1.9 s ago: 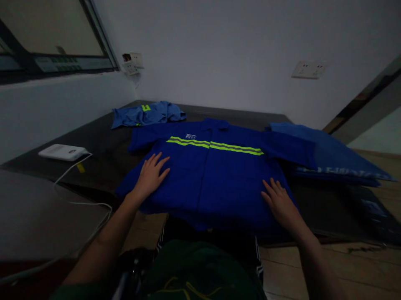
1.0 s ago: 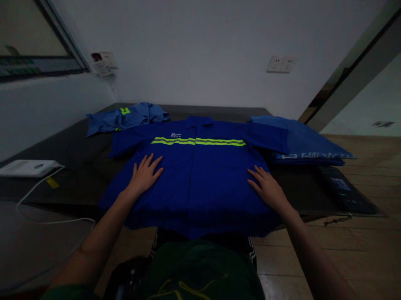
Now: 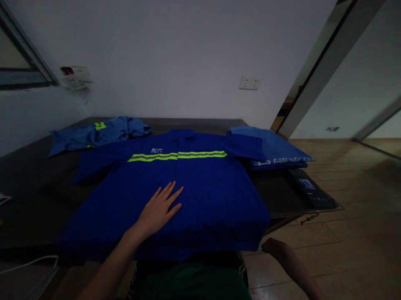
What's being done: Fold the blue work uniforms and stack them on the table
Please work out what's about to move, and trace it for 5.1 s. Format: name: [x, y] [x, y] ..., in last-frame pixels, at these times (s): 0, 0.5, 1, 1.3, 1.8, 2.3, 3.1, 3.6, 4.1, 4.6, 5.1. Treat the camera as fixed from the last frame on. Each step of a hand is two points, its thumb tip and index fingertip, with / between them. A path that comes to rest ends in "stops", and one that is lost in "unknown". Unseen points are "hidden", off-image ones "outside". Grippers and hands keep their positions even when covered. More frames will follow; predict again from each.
dark blue work shirt with reflective stripes: [177, 187] [176, 186] [177, 185] [178, 185] [176, 183] [169, 188] [171, 187] [159, 191] [192, 186] stops
right hand: [263, 244]/[262, 249] [259, 150]/[262, 150] [261, 138]/[256, 135] [260, 147]/[256, 141] [255, 137]/[254, 131] [239, 135]/[241, 124] [108, 159]/[101, 157] [143, 137]/[135, 134] [177, 150]/[173, 148] stops

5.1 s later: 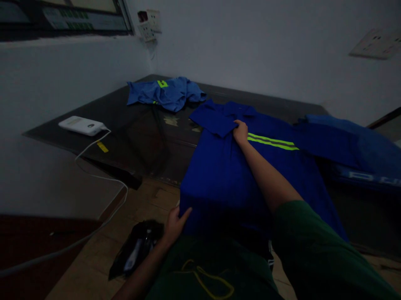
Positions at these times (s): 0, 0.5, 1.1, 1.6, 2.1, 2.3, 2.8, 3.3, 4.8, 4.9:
dark blue work shirt with reflective stripes: [251, 171] [249, 173] [248, 160] [251, 156] [256, 149] [257, 146] [254, 149] [255, 147] [254, 169] [254, 170]
left hand: [191, 209]/[192, 208] [180, 209]/[179, 206] [216, 141]/[215, 145] [218, 124]/[217, 121] [215, 103]/[219, 103] [216, 104]/[217, 106] [213, 101]/[213, 102] [219, 100]/[217, 101] [217, 133]/[229, 129] [218, 135]/[228, 132]
right hand: [235, 128]/[230, 123] [234, 128]/[230, 123] [221, 124]/[215, 123] [256, 121]/[259, 110] [255, 131]/[250, 131] [261, 124]/[255, 125] [258, 137]/[254, 131] [256, 131]/[250, 134] [231, 133]/[233, 123] [229, 140]/[226, 129]

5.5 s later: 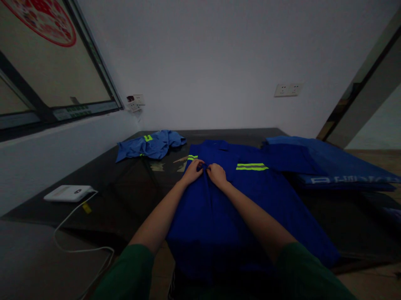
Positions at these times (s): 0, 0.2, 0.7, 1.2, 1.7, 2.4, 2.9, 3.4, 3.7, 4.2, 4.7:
left hand: [201, 170]/[205, 164] [201, 170]/[204, 165] [201, 172]/[205, 170] [203, 169]/[207, 169] [209, 171]/[210, 168] [205, 173]/[202, 159] [203, 174]/[199, 164] [203, 173]/[200, 164] [206, 170]/[204, 163] [210, 173]/[202, 163] [210, 174]/[204, 164]
right hand: [208, 169]/[208, 170] [207, 169]/[207, 173] [210, 175]/[208, 173] [214, 180]/[211, 173] [211, 185]/[209, 178] [203, 170]/[205, 169] [201, 170]/[203, 166] [202, 170]/[203, 165] [208, 175]/[206, 167] [211, 172]/[208, 169] [207, 168]/[206, 168]

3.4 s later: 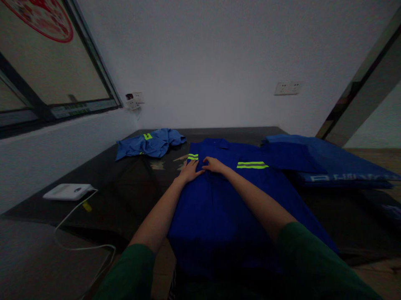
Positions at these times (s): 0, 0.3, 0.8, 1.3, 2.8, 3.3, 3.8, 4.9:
left hand: [203, 170]/[200, 162] [207, 168]/[204, 161] [211, 170]/[202, 161] [211, 172]/[204, 162] [206, 160]/[202, 155] [202, 148]/[195, 146] [198, 144]/[196, 140] [217, 163]/[216, 157]
right hand: [202, 168]/[203, 163] [208, 173]/[206, 164] [212, 170]/[208, 166] [208, 166]/[207, 165] [209, 185]/[207, 175] [205, 176]/[203, 170] [207, 177]/[206, 169] [253, 207]/[248, 191]

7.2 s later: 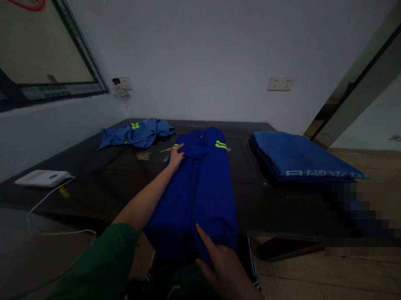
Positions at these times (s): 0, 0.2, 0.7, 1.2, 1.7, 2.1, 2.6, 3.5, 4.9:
left hand: [184, 152]/[184, 142] [182, 149]/[183, 138] [180, 153]/[182, 145] [181, 152]/[182, 146] [176, 167]/[180, 172] [197, 261]/[201, 247] [198, 259]/[199, 244] [198, 266]/[195, 251] [198, 206]/[205, 195]
right hand: [201, 262]/[196, 225] [206, 247]/[199, 218] [191, 246]/[179, 225] [182, 264]/[174, 254] [189, 206]/[186, 201] [188, 202]/[191, 200] [217, 167]/[215, 163] [224, 174]/[223, 165] [220, 261]/[221, 247]

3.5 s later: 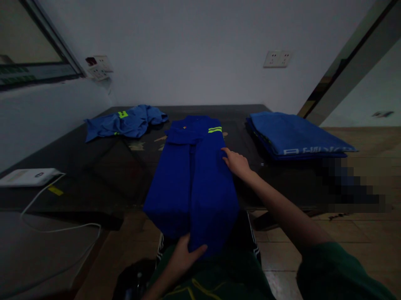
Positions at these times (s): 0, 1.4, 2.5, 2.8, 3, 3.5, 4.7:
dark blue work shirt with reflective stripes: [192, 173] [193, 173] [193, 173] [193, 169] [193, 169] [195, 164] [193, 157]
left hand: [206, 243]/[201, 231] [201, 190]/[208, 180] [191, 227]/[197, 223] [176, 221]/[184, 222] [175, 152]/[182, 150] [176, 143]/[184, 138] [181, 147]/[189, 140]
right hand: [224, 158]/[222, 150] [226, 236]/[225, 224] [221, 200]/[214, 187] [223, 197]/[217, 189] [218, 155]/[216, 159] [215, 118]/[213, 117] [200, 120]/[197, 121]

